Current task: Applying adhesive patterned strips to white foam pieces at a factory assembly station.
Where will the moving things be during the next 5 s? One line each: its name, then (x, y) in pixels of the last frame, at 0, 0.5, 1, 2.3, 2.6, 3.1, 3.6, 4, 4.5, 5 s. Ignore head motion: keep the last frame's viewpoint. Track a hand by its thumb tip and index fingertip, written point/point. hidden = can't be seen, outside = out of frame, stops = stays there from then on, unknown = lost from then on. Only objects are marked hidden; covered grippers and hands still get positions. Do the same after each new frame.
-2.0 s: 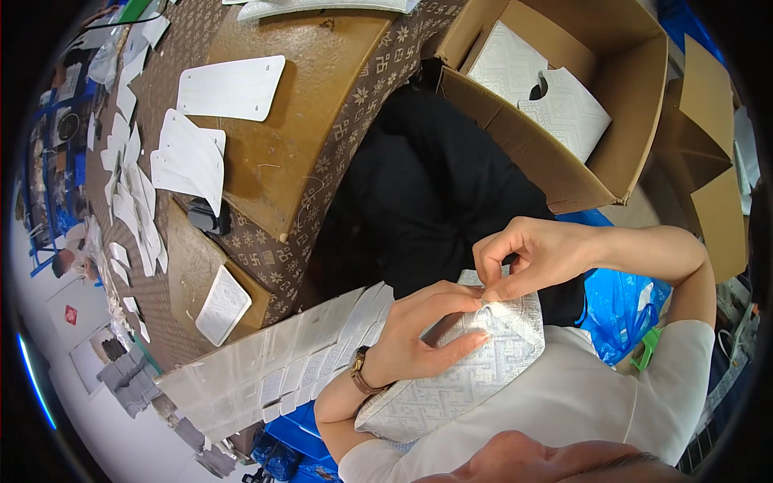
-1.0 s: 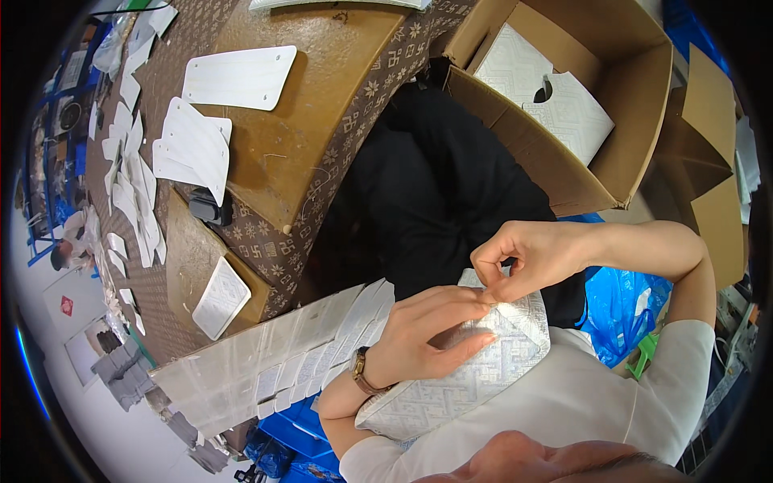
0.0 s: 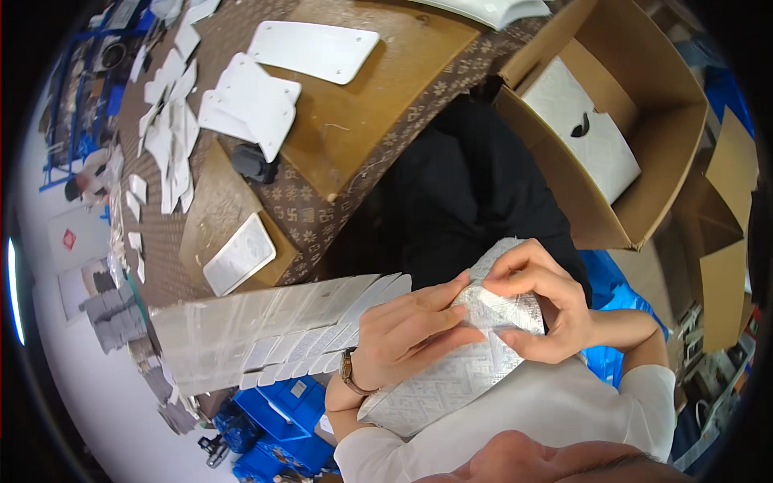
white patterned bag body: (455, 365) (451, 365) (448, 364) (450, 359) (454, 361) (454, 348) (505, 284) (536, 283) (521, 303) (506, 298)
left hand: (472, 334)/(461, 307) (471, 295)/(479, 280) (474, 291)/(473, 281) (472, 306)/(484, 288) (479, 304)/(491, 292) (465, 293)/(480, 265) (391, 308)/(387, 227) (461, 257)/(465, 192) (462, 263)/(452, 207) (448, 260)/(438, 215)
right hand: (507, 329)/(492, 287) (510, 330)/(512, 309) (505, 328)/(506, 311) (510, 329)/(515, 324) (514, 333)/(520, 327) (532, 294)/(526, 276) (613, 244)/(601, 209) (592, 294)/(590, 270) (520, 233)/(507, 223) (462, 218)/(445, 210)

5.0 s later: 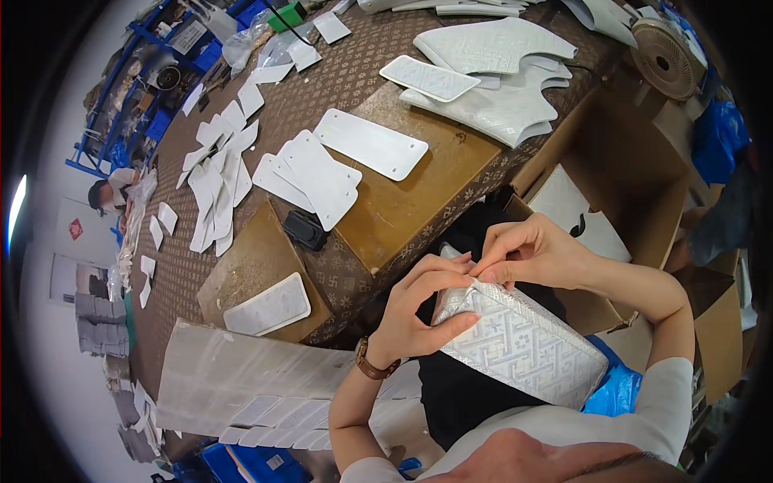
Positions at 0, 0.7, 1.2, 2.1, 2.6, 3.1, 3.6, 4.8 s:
white patterned bag body: (517, 341) (515, 314) (512, 310) (517, 324) (525, 324) (524, 327) (516, 323) (514, 322)
left hand: (471, 318)/(469, 280) (484, 286)/(469, 244) (486, 278)/(480, 240) (477, 290)/(465, 263) (467, 289)/(455, 260) (471, 294)/(456, 266) (466, 288)/(457, 259) (470, 288)/(461, 266)
right hand: (486, 280)/(474, 276) (493, 244)/(486, 246) (498, 240)/(491, 239) (483, 259)/(481, 261) (471, 254)/(473, 259) (473, 258)/(475, 262) (471, 252)/(473, 256) (473, 260)/(475, 263)

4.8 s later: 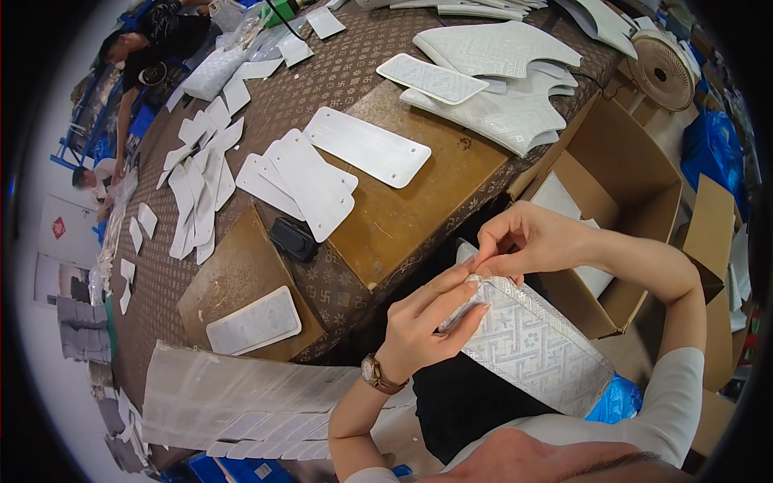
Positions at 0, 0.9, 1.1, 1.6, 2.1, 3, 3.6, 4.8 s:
white patterned bag body: (527, 342) (531, 346) (526, 352) (524, 354) (524, 357) (527, 356) (525, 350) (545, 341)
left hand: (479, 306)/(472, 284) (471, 313)/(466, 293) (469, 306)/(467, 285) (468, 304)/(468, 292) (470, 307)/(475, 294) (472, 306)/(480, 287) (467, 299)/(475, 277) (483, 299)/(474, 256)
right hand: (484, 277)/(486, 280) (492, 295)/(480, 286) (493, 303)/(484, 293) (493, 307)/(487, 298) (493, 307)/(491, 301) (495, 307)/(491, 301) (498, 300)/(494, 295) (513, 285)/(503, 266)

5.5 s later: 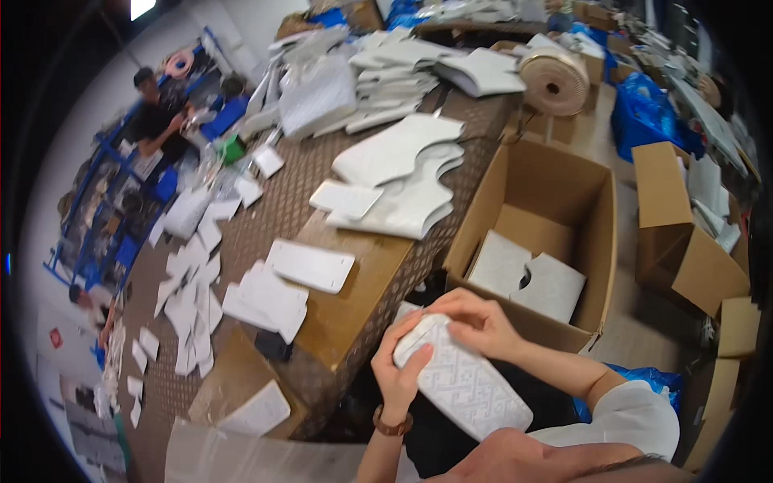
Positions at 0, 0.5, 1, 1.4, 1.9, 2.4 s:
white patterned bag body: (463, 379) (453, 386) (446, 388) stops
left hand: (427, 346)/(415, 317) (430, 360)/(418, 331) (421, 361)/(416, 342) (422, 364)/(418, 345) (423, 369)/(423, 352) (415, 367)/(411, 351)
right hand: (450, 326)/(434, 311) (443, 338)/(429, 325) (443, 348)/(427, 336) (444, 350)/(429, 342) (451, 353)/(433, 347) (441, 354)/(423, 344)

